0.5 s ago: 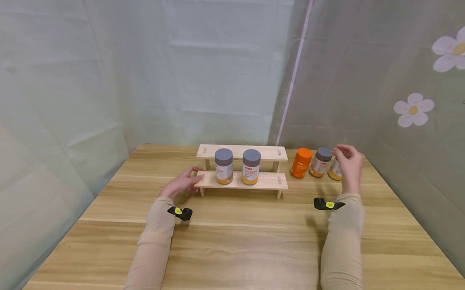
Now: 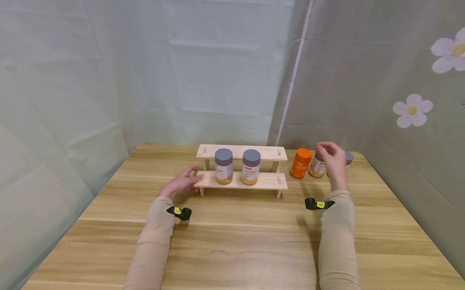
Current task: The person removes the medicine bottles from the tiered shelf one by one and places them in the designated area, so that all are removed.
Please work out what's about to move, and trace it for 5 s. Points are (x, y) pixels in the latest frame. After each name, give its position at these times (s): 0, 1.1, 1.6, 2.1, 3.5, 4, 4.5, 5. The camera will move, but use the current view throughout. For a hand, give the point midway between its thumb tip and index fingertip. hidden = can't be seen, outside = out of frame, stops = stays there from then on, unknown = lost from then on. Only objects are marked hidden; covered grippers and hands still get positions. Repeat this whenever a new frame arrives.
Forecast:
gray-capped medicine bottle: (251, 167) (251, 167) (251, 167) (251, 167) (253, 167) (264, 163) (285, 157) (302, 155)
right hand: (310, 145) (283, 147) (270, 152) (256, 153) (245, 160) (258, 155) (280, 148) (298, 148)

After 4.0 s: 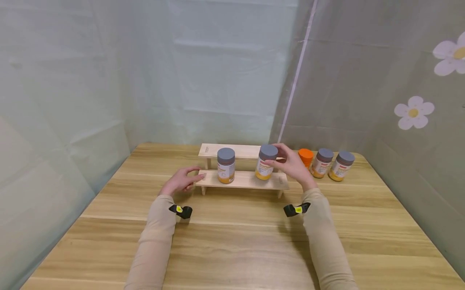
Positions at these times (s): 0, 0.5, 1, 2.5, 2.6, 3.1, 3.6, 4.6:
gray-capped medicine bottle: (266, 163) (287, 157) (304, 156) (310, 173) (310, 173) (307, 177) stops
right hand: (260, 155) (282, 148) (300, 148) (306, 164) (305, 165) (303, 169) stops

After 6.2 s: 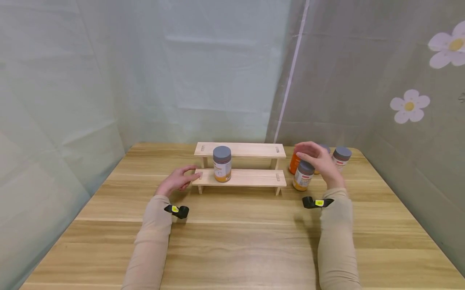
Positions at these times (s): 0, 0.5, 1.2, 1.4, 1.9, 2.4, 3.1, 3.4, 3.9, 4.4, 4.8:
right hand: (289, 150) (286, 146) (273, 144) (268, 146) (252, 148) (243, 151) (234, 154) (229, 156) (220, 162) (212, 163) (210, 164)

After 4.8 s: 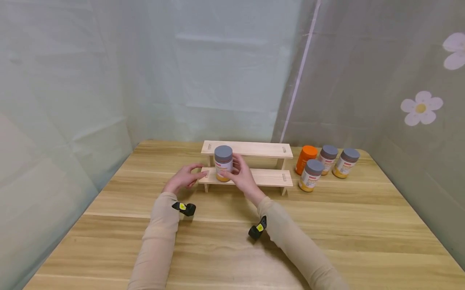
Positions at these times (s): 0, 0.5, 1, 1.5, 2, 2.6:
gray-capped medicine bottle: (224, 164) (223, 163) (220, 164) (235, 166) (249, 168) (273, 167)
right hand: (216, 162) (215, 165) (213, 165) (227, 167) (241, 171) (265, 169)

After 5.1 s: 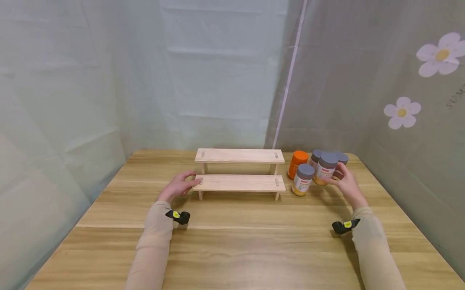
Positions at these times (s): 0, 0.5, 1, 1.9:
gray-capped medicine bottle: (325, 169) (323, 176) (326, 179) (327, 182)

